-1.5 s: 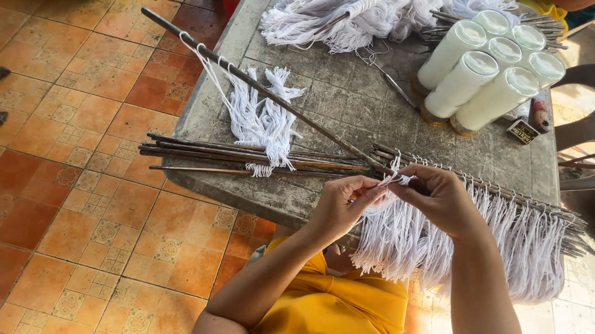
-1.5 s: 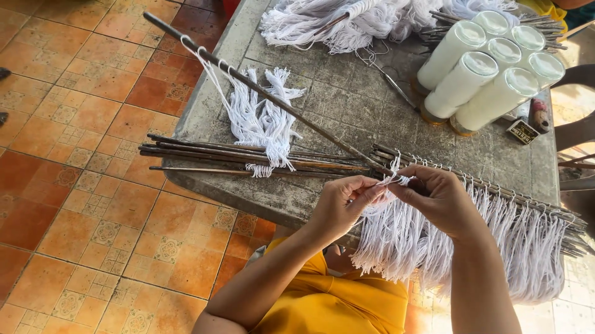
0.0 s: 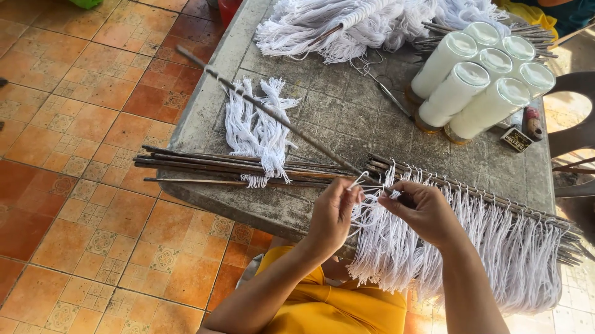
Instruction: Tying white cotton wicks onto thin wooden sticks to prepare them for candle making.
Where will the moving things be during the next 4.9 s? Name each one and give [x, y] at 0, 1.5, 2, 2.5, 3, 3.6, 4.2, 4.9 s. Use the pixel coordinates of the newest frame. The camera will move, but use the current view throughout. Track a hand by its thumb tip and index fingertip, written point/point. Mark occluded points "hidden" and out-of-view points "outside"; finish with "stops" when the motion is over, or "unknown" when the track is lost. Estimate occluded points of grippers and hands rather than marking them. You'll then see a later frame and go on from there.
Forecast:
thin wooden stick with looped white wicks: [284, 123] [330, 159] [333, 159] [337, 158] [336, 160] [342, 154] [346, 149] [343, 157]
left hand: [356, 192]/[361, 196] [278, 166]/[270, 163] [278, 166]/[277, 164] [289, 168]/[284, 164] [306, 175]/[293, 147] [277, 179]/[285, 182] [229, 185]/[225, 174] [286, 160]/[270, 126]
right hand: [384, 206]/[383, 202] [432, 232]/[425, 223] [434, 234]/[428, 224] [438, 229]/[434, 220] [436, 229]/[431, 217] [440, 227]/[434, 216] [445, 223]/[438, 214] [444, 233]/[439, 219]

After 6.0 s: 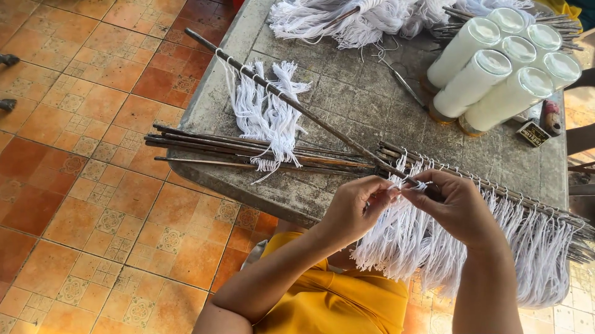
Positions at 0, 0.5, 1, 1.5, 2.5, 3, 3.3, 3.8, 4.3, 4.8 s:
thin wooden stick with looped white wicks: [307, 113] [323, 131] [320, 138] [321, 134] [300, 114] [309, 112] [316, 114] [311, 126] [318, 120] [316, 125]
left hand: [393, 198]/[396, 194] [317, 151]/[330, 160] [284, 137]/[300, 143] [298, 146]/[310, 153] [409, 212]/[407, 192] [396, 197]/[402, 191] [391, 190]/[393, 189] [394, 191]/[394, 189] [371, 179]/[367, 180] [352, 164]/[349, 168]
right hand: [406, 199]/[404, 190] [414, 208]/[410, 202] [416, 210]/[413, 198] [418, 203]/[423, 197] [415, 200]/[414, 195] [416, 200]/[414, 193] [417, 200]/[417, 194] [408, 201]/[409, 196] [409, 195]/[410, 192] [412, 198]/[411, 192]

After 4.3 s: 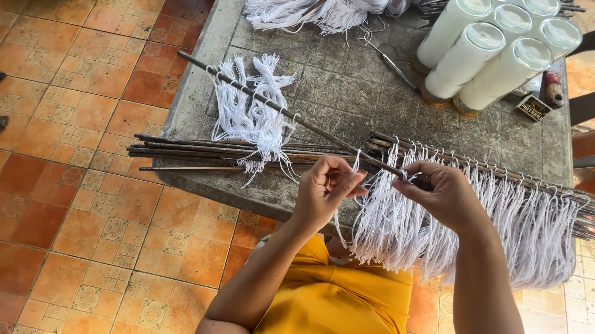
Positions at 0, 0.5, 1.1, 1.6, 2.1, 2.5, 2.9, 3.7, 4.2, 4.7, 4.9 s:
thin wooden stick with looped white wicks: [297, 119] [295, 124] [293, 132] [300, 129] [311, 99] [292, 94] [272, 98] [269, 116] [274, 122] [264, 124] [261, 123]
left hand: [353, 180]/[350, 180] [332, 165]/[330, 169] [337, 169]/[313, 133] [306, 163]/[305, 142] [301, 201]/[303, 183] [324, 259]/[308, 266] [385, 200]/[389, 196] [357, 187]/[360, 188] [330, 178]/[331, 168] [361, 196]/[360, 190] [368, 203]/[363, 198]
right hand: [397, 190]/[398, 187] [401, 193]/[400, 187] [398, 194]/[398, 188] [403, 193]/[403, 187] [420, 182]/[427, 173] [411, 187]/[415, 179] [395, 199]/[397, 183] [390, 199]/[393, 196] [389, 198]/[391, 196] [376, 199]/[376, 183] [371, 197]/[371, 187]

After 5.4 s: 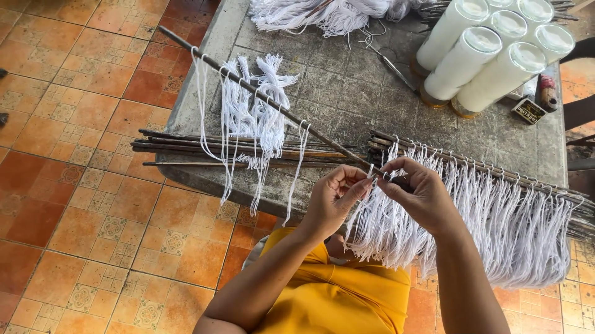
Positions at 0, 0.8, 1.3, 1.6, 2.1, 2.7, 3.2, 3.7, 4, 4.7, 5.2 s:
thin wooden stick with looped white wicks: [274, 105] [271, 115] [274, 117] [263, 115] [273, 116] [275, 121] [277, 123] [268, 124] [268, 127] stops
left hand: [369, 186]/[366, 182] [309, 160]/[305, 159] [363, 183]/[359, 182] [362, 195]/[362, 191] [319, 164]/[321, 163] [321, 170]/[321, 152] [324, 170]/[324, 152] [375, 199]/[369, 172] [369, 192]/[370, 191] [354, 183]/[356, 185] [338, 176]/[344, 178]
right hand: [381, 188]/[379, 177] [378, 193]/[377, 186] [374, 190]/[373, 183] [375, 187]/[377, 184] [394, 173]/[384, 173] [398, 173]/[391, 184] [398, 173]/[389, 184] [394, 170]/[376, 172] [378, 192]/[380, 183] [371, 195]/[374, 187] [373, 194]/[375, 187]

